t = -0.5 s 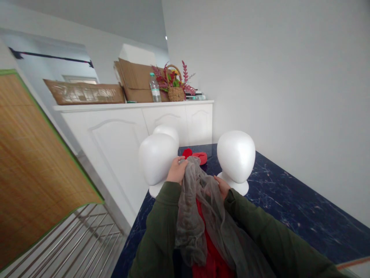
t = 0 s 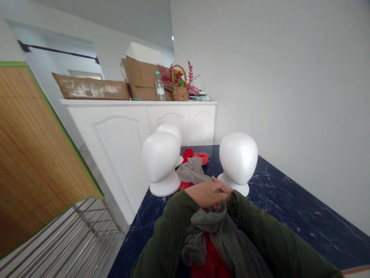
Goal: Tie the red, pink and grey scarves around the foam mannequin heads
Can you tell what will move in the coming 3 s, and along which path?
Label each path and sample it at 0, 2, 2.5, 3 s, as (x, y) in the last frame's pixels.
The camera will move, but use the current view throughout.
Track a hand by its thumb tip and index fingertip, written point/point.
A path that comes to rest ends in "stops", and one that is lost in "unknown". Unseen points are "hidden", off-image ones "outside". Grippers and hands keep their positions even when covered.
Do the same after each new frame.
grey scarf: (211, 218) (213, 176) (243, 195) (241, 196)
left hand: (225, 196)/(227, 197) (207, 167)/(212, 168) (244, 195)/(245, 193) (244, 198)/(239, 187)
right hand: (212, 178)/(208, 188) (257, 175)/(255, 168) (256, 185)/(253, 189) (251, 182)/(233, 186)

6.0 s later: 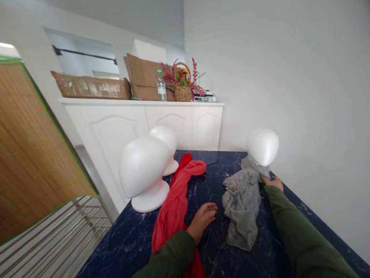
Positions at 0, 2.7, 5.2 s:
pink scarf: (175, 205) (240, 212) hidden
left hand: (215, 213)/(216, 206) (166, 212)/(167, 209) (212, 264)/(209, 230)

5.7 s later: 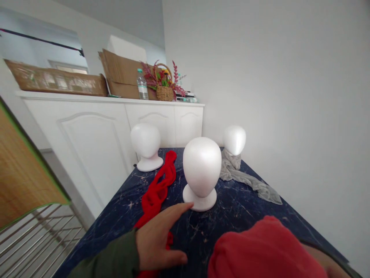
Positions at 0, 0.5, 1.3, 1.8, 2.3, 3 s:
pink scarf: hidden (221, 209) (188, 197) (203, 137) (218, 202) (217, 205)
left hand: (181, 256)/(189, 206) (169, 215)/(184, 199) unknown

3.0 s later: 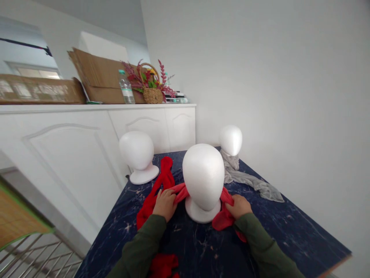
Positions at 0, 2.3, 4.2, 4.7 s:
white foam mannequin head: (203, 180) (203, 180) (251, 160) (254, 162)
pink scarf: (223, 212) (193, 214) (234, 174) (233, 175)
left hand: (176, 202)/(179, 198) (188, 208)/(189, 205) (181, 194)/(181, 192) (184, 197)/(184, 195)
right hand: (226, 202)/(229, 201) (212, 219)/(213, 221) (259, 184)/(256, 185) (260, 189)/(261, 191)

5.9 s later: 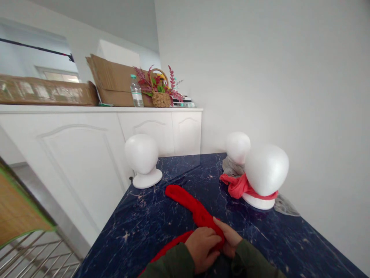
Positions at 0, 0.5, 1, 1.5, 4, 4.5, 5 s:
white foam mannequin head: (143, 158) (143, 158) (143, 158) (142, 158) (173, 208) stops
red scarf: (198, 215) (213, 227) (224, 236) (224, 235) outside (216, 174) (196, 231)
left hand: (217, 257)/(223, 247) (180, 205)/(181, 200) (145, 186)/(136, 182) (154, 179)/(135, 176) unknown
right hand: (213, 218)/(203, 223) (235, 204)/(238, 211) (234, 203)/(233, 213) (232, 201)/(231, 211) (248, 232)/(230, 242) (244, 163)/(238, 159) (203, 203)/(203, 202)

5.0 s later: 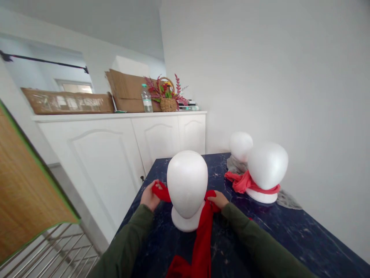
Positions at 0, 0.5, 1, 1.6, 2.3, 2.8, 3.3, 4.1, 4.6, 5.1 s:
white foam mannequin head: (187, 188) (187, 188) (187, 188) (187, 188) (187, 188) (187, 188) (187, 188) (192, 189) (222, 188) (316, 221)
red scarf: (204, 220) (204, 226) (200, 250) (196, 236) (199, 237) (196, 240) (193, 245) (189, 253) (206, 252) (273, 277)
right hand: (210, 196)/(209, 195) (214, 218)/(212, 207) (206, 227)/(197, 219) (192, 244)/(193, 223) (192, 242)/(197, 231) (197, 243)/(194, 239) (216, 221)/(218, 224) (210, 223)/(207, 209) (229, 225)/(224, 214) (315, 267)/(312, 262)

